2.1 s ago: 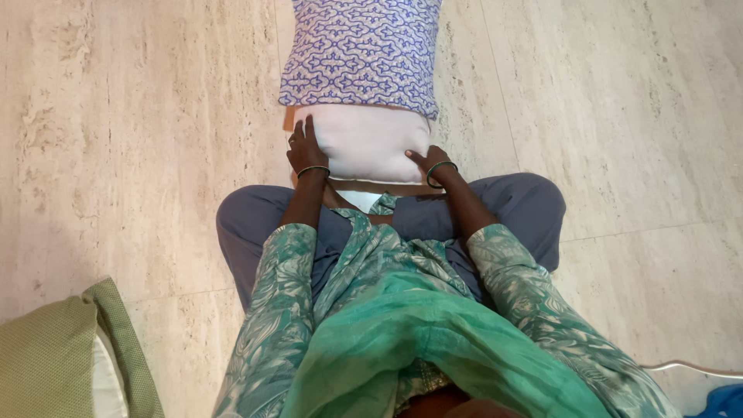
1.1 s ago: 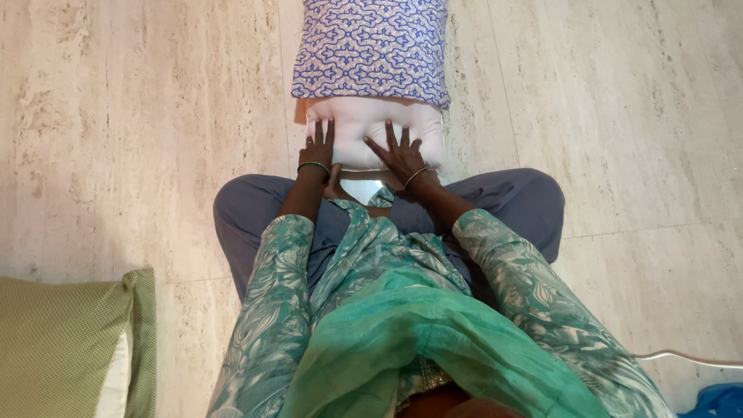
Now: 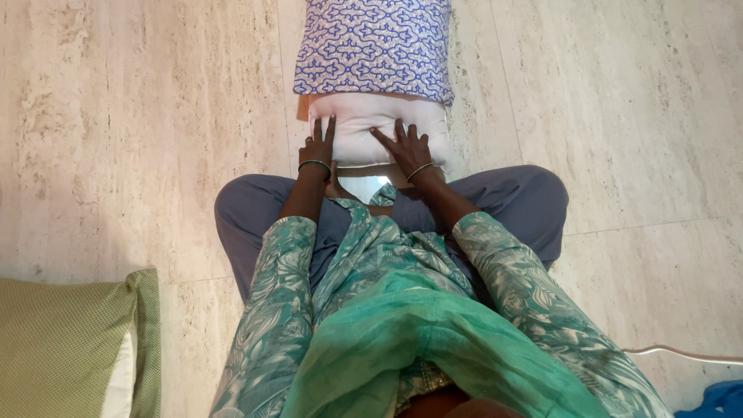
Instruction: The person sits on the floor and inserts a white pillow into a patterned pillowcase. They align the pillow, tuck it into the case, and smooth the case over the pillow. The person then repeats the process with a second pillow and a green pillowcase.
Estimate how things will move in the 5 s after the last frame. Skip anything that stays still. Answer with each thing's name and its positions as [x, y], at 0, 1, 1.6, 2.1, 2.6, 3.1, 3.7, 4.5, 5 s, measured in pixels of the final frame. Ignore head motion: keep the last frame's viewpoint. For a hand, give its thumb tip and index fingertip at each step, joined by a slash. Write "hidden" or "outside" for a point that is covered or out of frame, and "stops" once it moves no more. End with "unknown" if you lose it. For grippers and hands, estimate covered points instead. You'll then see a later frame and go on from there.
white pillow with blue-and-white patterned case: [375, 77] [581, 64] [694, 269] [680, 315] [680, 303] stops
plain white pillow: hidden hidden hidden [81, 335] [81, 335] [93, 345] [93, 319] [362, 101] [372, 104]
dark grey patterned pillowcase: hidden hidden hidden [68, 372] [68, 372] [49, 391] [221, 236] [394, 82] [403, 93]
left hand: [331, 164]/[332, 116] [324, 181]/[328, 151] [325, 175]/[324, 159] [323, 148]/[319, 122] [172, 275]/[85, 294] [188, 329]/[111, 337] [42, 265]/outside [389, 160]/[395, 154] [395, 162]/[406, 155]
right hand: [399, 144]/[373, 128] [537, 144]/[530, 110] [620, 320]/[643, 280] [622, 277]/[634, 268] [428, 157]/[427, 140] [432, 163]/[432, 147] [430, 167]/[430, 151] [419, 154]/[415, 145] outside/[585, 399]

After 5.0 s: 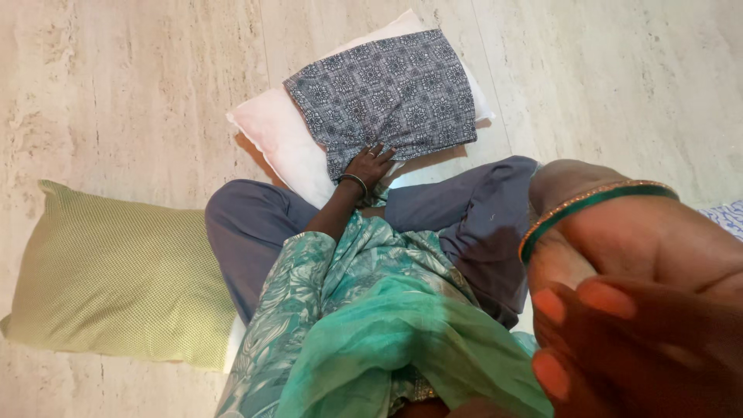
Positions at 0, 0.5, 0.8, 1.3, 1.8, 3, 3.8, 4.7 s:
plain white pillow: [354, 114] [347, 117] [349, 116] [343, 106] [337, 101] [389, 96] [391, 84] [376, 89]
dark grey patterned pillowcase: [381, 102] [374, 105] [374, 104] [359, 92] [351, 86] [409, 68] [408, 59] [383, 68]
pillow in green case: [122, 279] [122, 279] [122, 279] [122, 279] [122, 279] [111, 305] [119, 312] [119, 312]
left hand: [384, 167]/[394, 159] [384, 167]/[391, 158] [381, 167]/[389, 159] [343, 164]/[355, 146] [342, 175]/[301, 123] [219, 261]/[192, 252] [312, 142]/[290, 95] [326, 185]/[324, 176]
right hand: outside/[555, 417] [506, 379]/[479, 369] outside/[400, 347] [446, 92]/[443, 99] [427, 125]/[450, 106] [414, 122]/[452, 94] [415, 115]/[443, 103] [405, 119]/[429, 88]

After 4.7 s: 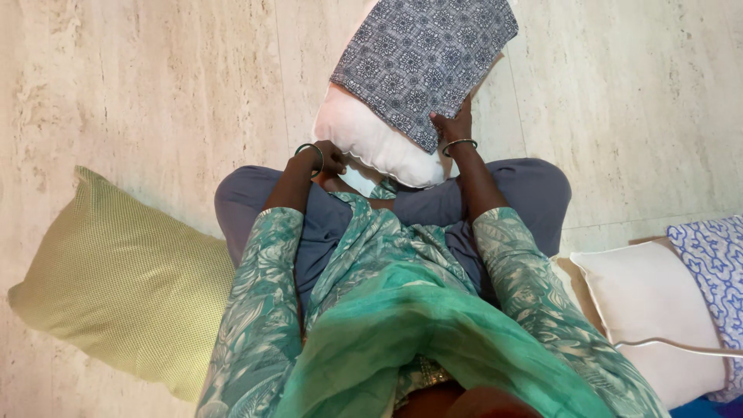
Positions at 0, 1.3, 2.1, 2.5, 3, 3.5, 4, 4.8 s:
plain white pillow: [409, 81] [355, 54] [355, 54] [355, 54] [355, 54] [355, 54] [355, 54] [369, 17]
dark grey patterned pillowcase: [424, 60] [364, 53] [364, 53] [364, 53] [364, 53] [364, 53] [364, 53] outside
left hand: [341, 174]/[341, 166] [354, 178]/[352, 172] [375, 209]/[374, 200] [327, 163]/[320, 154] [315, 114]/[310, 99] [372, 150]/[365, 142] [374, 196]/[371, 189] [342, 103]/[358, 60]
right hand: [430, 115]/[458, 85] [380, 152]/[387, 133] [481, 137]/[513, 108] [443, 136]/[468, 133] [485, 105]/[494, 100] [397, 170]/[406, 167] [394, 172]/[401, 168] [413, 152]/[415, 152]

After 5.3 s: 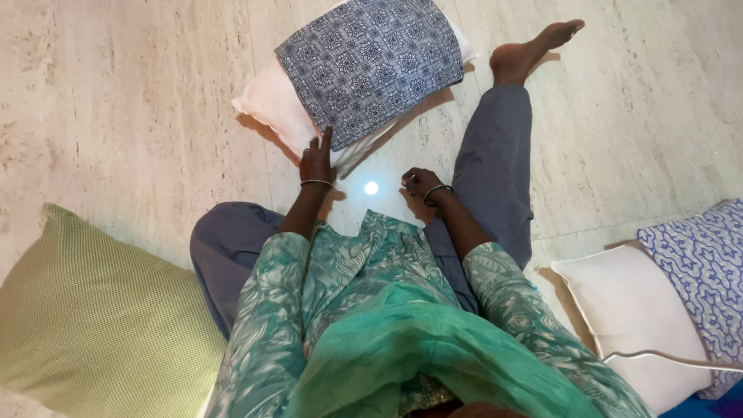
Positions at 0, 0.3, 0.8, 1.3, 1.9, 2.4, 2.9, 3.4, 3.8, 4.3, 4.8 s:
plain white pillow: [352, 81] [377, 113] [371, 117] [364, 117] [363, 144] [377, 150] [392, 128] [452, 150] [456, 137] [464, 142] [475, 150]
dark grey patterned pillowcase: [369, 66] [385, 88] [377, 94] [373, 90] [346, 101] [337, 101] [250, 128] [244, 131] [235, 126] [237, 122] [268, 122]
left hand: [330, 167]/[329, 125] [386, 214]/[392, 198] [344, 181]/[313, 144] [348, 191]/[311, 152] [330, 174]/[290, 145] [240, 134]/[245, 145] [179, 148]/[145, 162] [301, 177]/[257, 145] [303, 197]/[282, 152] [297, 173]/[258, 142] [302, 200]/[306, 149]
right hand: [399, 180]/[402, 178] [432, 141]/[436, 135] [430, 148]/[436, 145] [439, 138]/[439, 140] [285, 133]/[271, 103] [414, 179]/[452, 147] [446, 168]/[458, 140] [452, 117]/[492, 66] [416, 122]/[470, 77] [433, 126]/[487, 95] [499, 139]/[508, 125]

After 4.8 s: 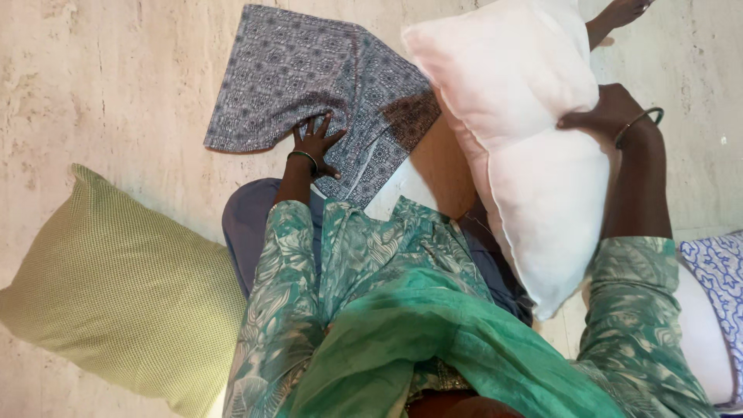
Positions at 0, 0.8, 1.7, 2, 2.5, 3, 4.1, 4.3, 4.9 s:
plain white pillow: [528, 139] [510, 182] [516, 185] [516, 187] [518, 189] [516, 186] [484, 178] [483, 164] [488, 163]
dark grey patterned pillowcase: [319, 99] [327, 88] [324, 88] [323, 88] [324, 89] [323, 88] [315, 79] [303, 82] [295, 81]
left hand: [337, 181]/[344, 129] [336, 164]/[339, 162] [329, 157]/[330, 144] [325, 155]/[329, 148] [339, 158]/[328, 155] [330, 162]/[334, 151] [330, 159]/[332, 128] [336, 170]/[335, 135] [350, 178]/[343, 138]
right hand: [559, 128]/[567, 115] [467, 188]/[454, 124] [431, 174]/[438, 140] [431, 164]/[429, 137] [431, 178]/[453, 133] [451, 147]/[446, 145] [405, 126]/[402, 130] [437, 81]/[435, 84] [374, 187]/[347, 169]

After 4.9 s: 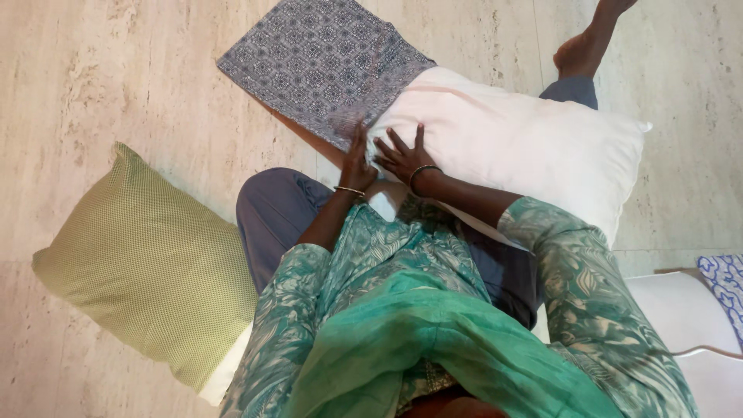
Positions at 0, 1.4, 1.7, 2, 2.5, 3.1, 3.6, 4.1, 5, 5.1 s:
plain white pillow: [511, 157] [494, 194] [490, 200] [489, 199] [489, 201] [486, 197] [487, 199] [488, 196] stops
dark grey patterned pillowcase: [325, 67] [346, 86] [352, 83] [351, 81] [352, 86] [353, 81] [356, 81] stops
left hand: [371, 166]/[366, 125] [403, 188]/[399, 144] [403, 188]/[397, 141] [404, 187]/[395, 140] [404, 187]/[395, 142] [401, 185]/[394, 139] [402, 186]/[393, 140] [404, 188]/[394, 140] [399, 172]/[396, 139] [404, 168]/[396, 139]
right hand: [393, 175]/[368, 156] [467, 105]/[496, 115] [465, 120]/[494, 137] [464, 119]/[492, 130] [465, 118]/[493, 127] [466, 121]/[495, 128] [466, 120]/[495, 126] stops

